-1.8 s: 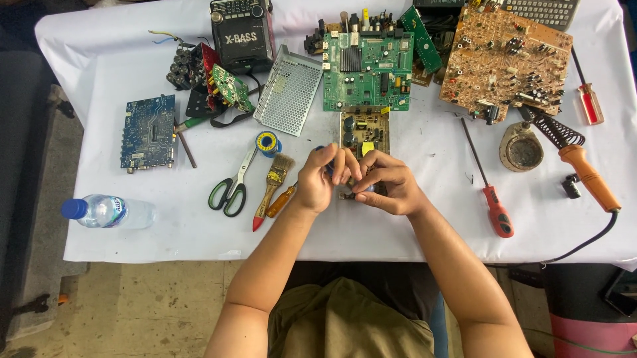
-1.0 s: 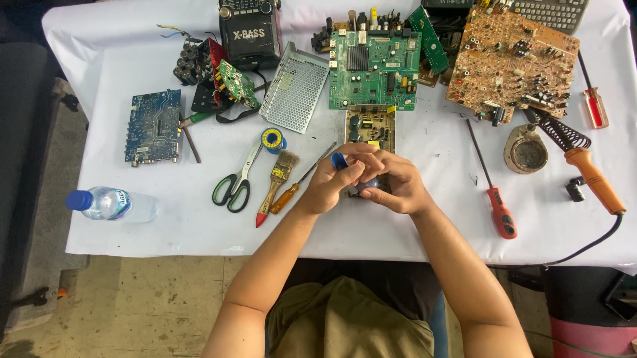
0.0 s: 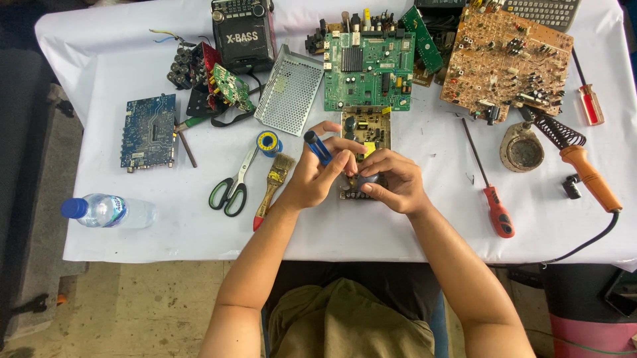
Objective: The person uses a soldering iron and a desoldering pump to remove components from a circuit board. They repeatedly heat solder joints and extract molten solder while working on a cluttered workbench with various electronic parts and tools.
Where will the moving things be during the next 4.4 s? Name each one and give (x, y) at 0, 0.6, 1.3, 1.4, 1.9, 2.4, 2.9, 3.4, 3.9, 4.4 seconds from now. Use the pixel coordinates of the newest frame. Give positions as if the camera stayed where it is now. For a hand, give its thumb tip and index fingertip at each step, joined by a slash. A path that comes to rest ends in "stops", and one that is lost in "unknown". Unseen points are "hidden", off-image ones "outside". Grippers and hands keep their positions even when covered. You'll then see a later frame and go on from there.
blue desoldering pump: (322, 152) (327, 157) (331, 159) (332, 159) (323, 165) (322, 164) (331, 168) (343, 167) (349, 165) (341, 164)
left hand: (344, 155)/(341, 129) (349, 162)/(344, 133) (354, 165)/(353, 141) (355, 165)/(354, 142) (320, 156)/(350, 148) (297, 155)/(354, 158) (325, 150)/(361, 159) (351, 171)/(372, 161) (359, 175)/(366, 143) (361, 162)/(371, 162)
right hand: (361, 186)/(364, 175) (361, 187)/(363, 176) (357, 187)/(360, 177) (356, 186)/(360, 178) (358, 194)/(358, 188) (360, 184)/(351, 181) (358, 191)/(356, 183) (360, 192)/(360, 185) stops

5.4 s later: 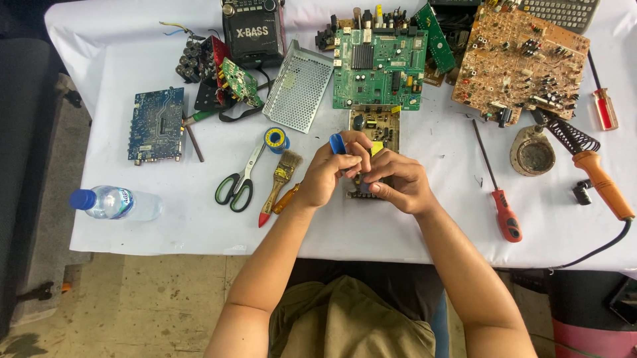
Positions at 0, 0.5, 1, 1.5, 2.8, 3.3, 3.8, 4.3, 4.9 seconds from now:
blue desoldering pump: (339, 148) (341, 150) (344, 131) (327, 134) stops
left hand: (356, 159)/(369, 142) (360, 153)/(355, 128) (358, 136)/(361, 111) (340, 138)/(336, 111) (338, 142)/(331, 115) stops
right hand: (366, 188)/(365, 180) (363, 196)/(361, 183) (364, 195)/(361, 184) (366, 189)/(368, 179) (358, 199)/(356, 181) (364, 189)/(357, 175) (362, 191)/(351, 180) (361, 195)/(354, 187) (360, 200)/(360, 190)

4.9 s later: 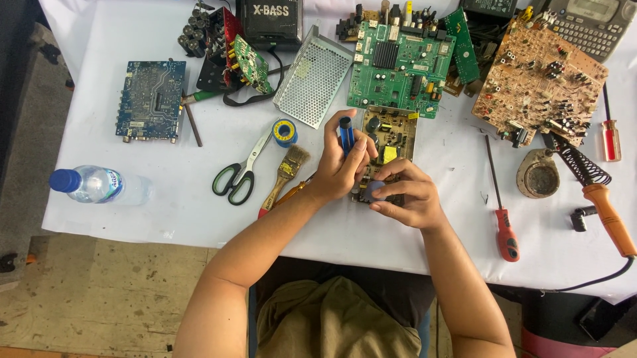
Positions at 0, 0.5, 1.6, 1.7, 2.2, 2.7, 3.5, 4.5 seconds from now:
right hand: (372, 205)/(375, 195) (374, 197)/(371, 191) (378, 192)/(375, 184) (378, 192)/(374, 185) (377, 197)/(375, 188) (373, 198)/(373, 189) (371, 200)/(361, 192) (372, 196)/(386, 180)

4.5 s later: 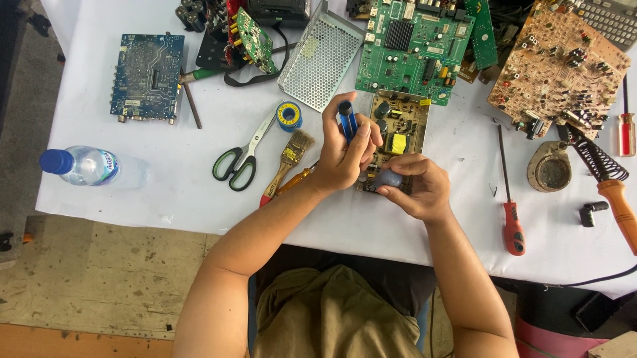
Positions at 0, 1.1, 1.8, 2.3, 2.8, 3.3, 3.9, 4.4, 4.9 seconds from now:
blue desoldering pump: (349, 124) (345, 121) (358, 130) (370, 151) (396, 163) (412, 170) (395, 175) (387, 170) (380, 163)
tool with gray-blue handle: (388, 180) (386, 184) (420, 158) (434, 162) (428, 165) (437, 162) (437, 176) (432, 180) (420, 190)
left hand: (361, 128)/(352, 94) (357, 124)/(346, 91) (371, 133)/(361, 98) (384, 153)/(375, 123) (409, 168)/(410, 144) (425, 173)/(438, 186) (417, 185)/(423, 154) (405, 174)/(407, 162) (397, 167)/(399, 151)
right hand: (378, 188)/(394, 172) (373, 193)/(385, 175) (431, 149)/(433, 143) (449, 151)/(438, 144) (443, 154)/(430, 147) (454, 154)/(439, 149) (443, 159)/(434, 162) (422, 169)/(418, 174) (410, 176)/(410, 181)

